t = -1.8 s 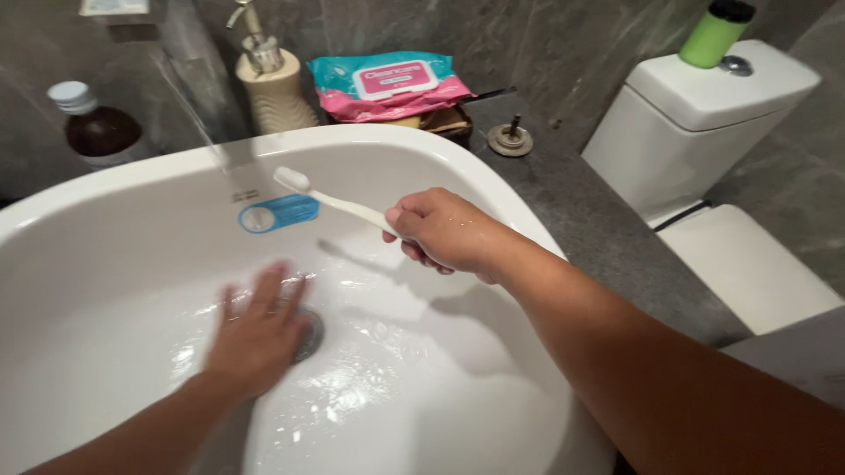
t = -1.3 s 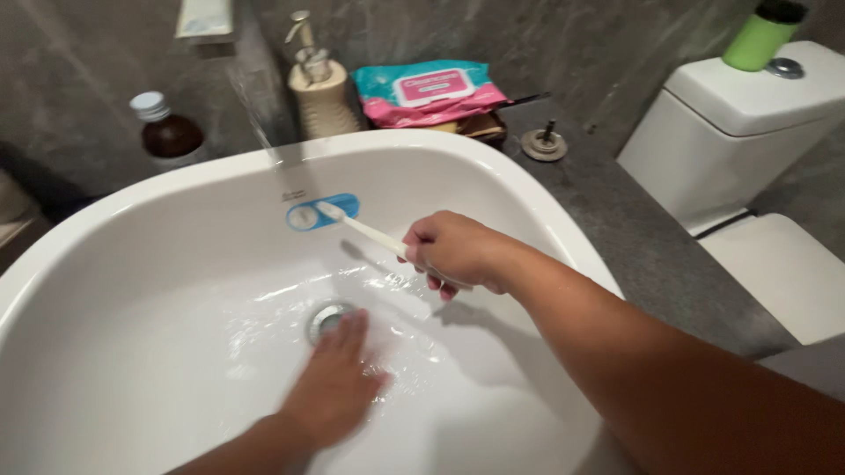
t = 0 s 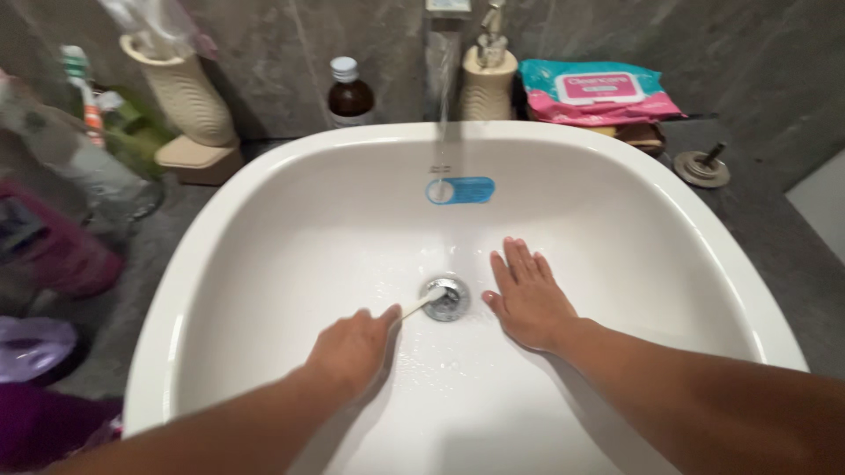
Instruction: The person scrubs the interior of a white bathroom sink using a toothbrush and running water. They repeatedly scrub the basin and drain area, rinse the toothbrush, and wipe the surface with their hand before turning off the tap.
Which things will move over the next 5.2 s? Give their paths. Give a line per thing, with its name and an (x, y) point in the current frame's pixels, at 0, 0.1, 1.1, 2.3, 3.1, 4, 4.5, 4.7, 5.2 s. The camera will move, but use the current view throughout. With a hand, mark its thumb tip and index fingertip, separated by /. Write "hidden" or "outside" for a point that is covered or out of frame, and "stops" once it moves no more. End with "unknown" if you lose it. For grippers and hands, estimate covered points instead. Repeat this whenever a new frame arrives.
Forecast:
white toothbrush: (400, 315) (414, 326) (398, 316) (428, 333) (428, 337) (410, 312) (434, 329) (433, 337) (401, 324)
left hand: (394, 339)/(390, 342) (392, 349)/(393, 339) (398, 332)/(384, 339) (419, 332)/(407, 345) (418, 334)/(405, 352) (405, 334)/(393, 341) (421, 342)/(411, 359) (419, 353)/(415, 353) (373, 345)/(382, 321)
right hand: (488, 295)/(497, 256) (489, 296)/(498, 257) (487, 346)/(498, 269) (489, 340)/(500, 270) (494, 365)/(500, 277) (496, 376)/(500, 278) (518, 370)/(504, 283) (520, 372)/(509, 286) unknown

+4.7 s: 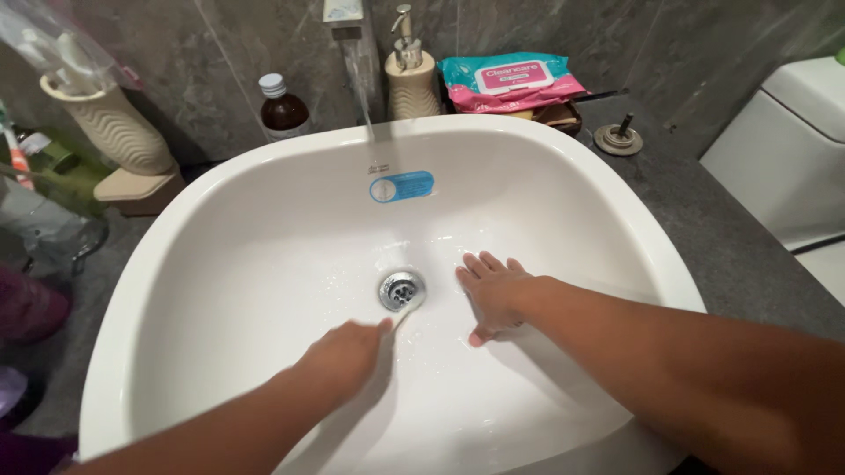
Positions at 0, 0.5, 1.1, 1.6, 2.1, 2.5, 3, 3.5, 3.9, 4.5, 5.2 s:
white toothbrush: (392, 327) (362, 320) (371, 304) (352, 317) (326, 313) (308, 331) (284, 306) (249, 292) (226, 288) (242, 295) (210, 280)
left hand: (379, 344)/(377, 345) (335, 343)/(343, 320) (354, 344)/(368, 317) (327, 340)/(335, 325) (291, 350)/(300, 341) (278, 351)/(290, 344) (260, 338)/(262, 328) (229, 322)/(241, 333) (206, 341)/(216, 322) (219, 332)/(222, 312) (187, 319)/(192, 297)

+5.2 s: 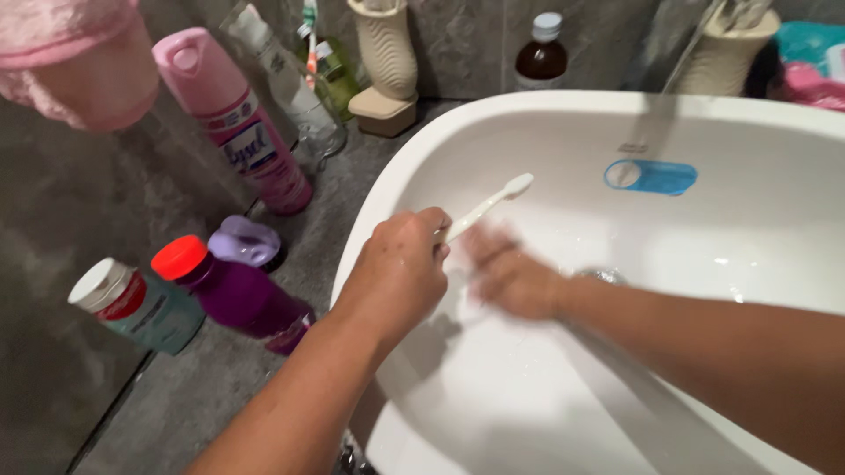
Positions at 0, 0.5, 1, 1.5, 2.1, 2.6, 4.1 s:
white toothbrush: (466, 220) (470, 188) (497, 215) (488, 194) (489, 209) (505, 223) (519, 224)
left hand: (439, 248)/(445, 229) (441, 231)/(455, 188) (477, 237)/(485, 220) (458, 231)/(481, 207) (457, 247)/(482, 214) (471, 260)/(504, 225) (482, 268)/(515, 228)
right hand: (478, 298)/(461, 251) (438, 292)/(447, 245) (489, 375)/(472, 351) (570, 446)/(534, 440) (525, 430)/(484, 380) (645, 150)/(619, 164) (624, 264)/(606, 275)

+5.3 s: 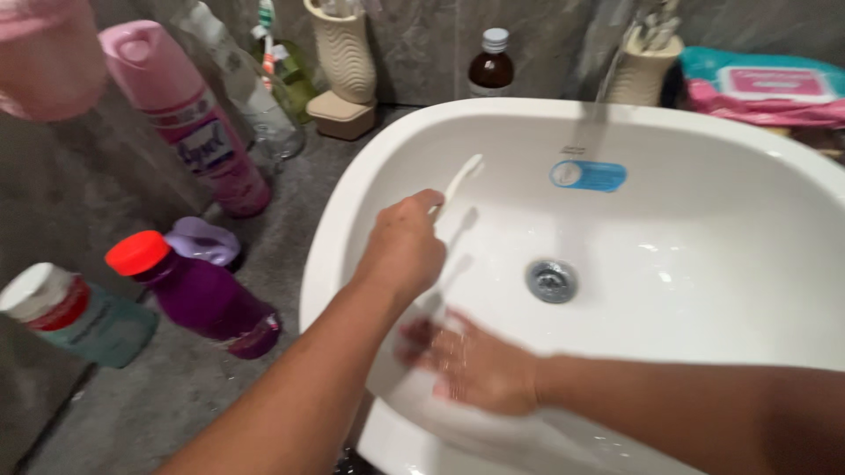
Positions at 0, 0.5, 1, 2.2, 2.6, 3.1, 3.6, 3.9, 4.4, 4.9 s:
white toothbrush: (445, 198) (411, 156) (415, 167) (519, 200) (501, 236) (489, 248) (508, 252) (501, 249) (489, 237) (479, 245)
left hand: (420, 243)/(439, 200) (389, 208)/(403, 160) (382, 225)/(404, 173) (494, 231)/(516, 200) (471, 250)/(480, 248) (462, 256)/(477, 245) (494, 256)/(498, 245) (485, 255)/(492, 245) (465, 250)/(474, 241) (457, 256)/(465, 240)
right hand: (439, 392)/(407, 355) (434, 381)/(417, 367) (487, 269)/(493, 245) (726, 335)/(703, 290) (616, 149)/(597, 137) (669, 78)/(657, 74) (721, 450)/(701, 386) (650, 339)/(632, 287) (544, 377)/(523, 340) (495, 399)/(465, 362)

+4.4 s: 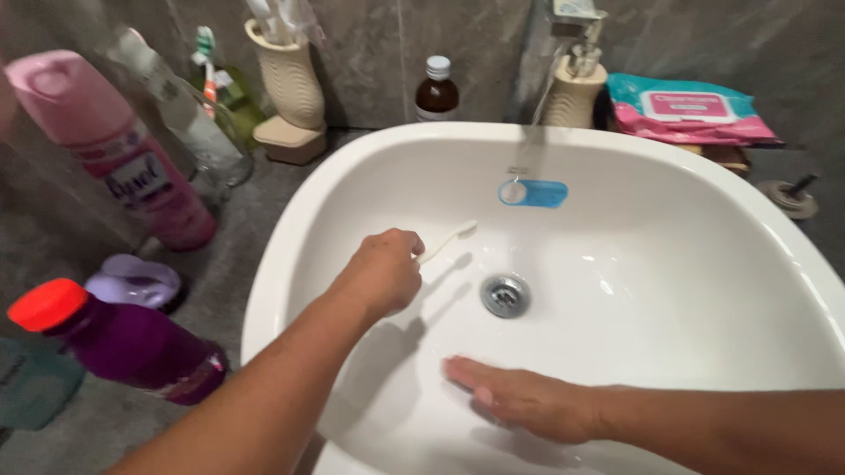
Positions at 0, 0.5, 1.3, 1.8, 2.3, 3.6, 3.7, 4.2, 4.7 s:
white toothbrush: (430, 252) (420, 262) (314, 163) (390, 236) (442, 284) (394, 253) (391, 252) (286, 162) (372, 234)
left hand: (407, 268)/(417, 257) (398, 275)/(406, 258) (304, 195)/(302, 168) (361, 271)/(376, 252) (417, 301)/(426, 297) (377, 268)/(389, 252) (370, 272)/(384, 254) (273, 200)/(269, 167) (357, 254)/(366, 233)
right hand: (497, 384)/(477, 349) (453, 412)/(422, 378) (429, 157)/(407, 158) (321, 439)/(338, 431) (681, 452)/(687, 468) (471, 150)/(452, 162) (463, 127)/(449, 132) (303, 336)/(269, 324) (501, 264)/(511, 222)

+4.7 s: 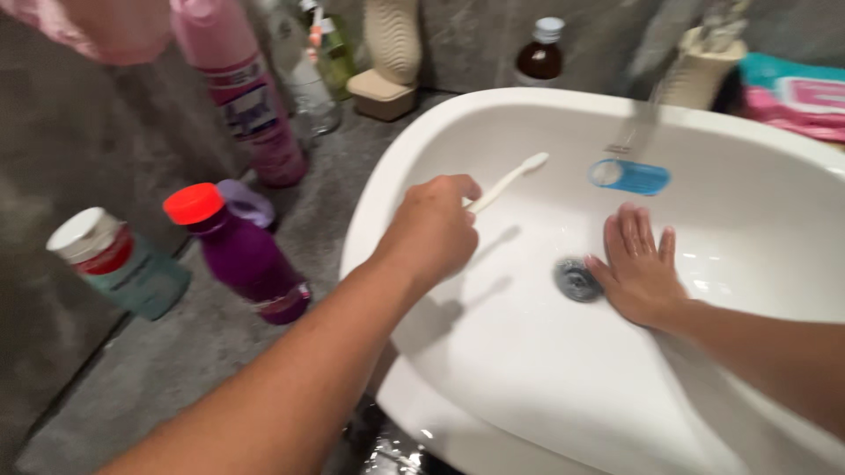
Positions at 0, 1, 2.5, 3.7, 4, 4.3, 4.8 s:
white toothbrush: (485, 201) (525, 228) (497, 261) (496, 260) (500, 258) (504, 259) (517, 254)
left hand: (468, 217)/(476, 199) (501, 241)/(510, 225) (482, 271)/(491, 257) (469, 276)/(484, 259) (482, 275)/(492, 260) (478, 276)/(493, 262) (493, 267)/(505, 255)
right hand: (587, 260)/(606, 219) (510, 332)/(520, 288) (548, 291)/(552, 270) (579, 416)/(535, 371) (511, 266)/(497, 244) (656, 279)/(649, 229) (644, 159)/(633, 139)

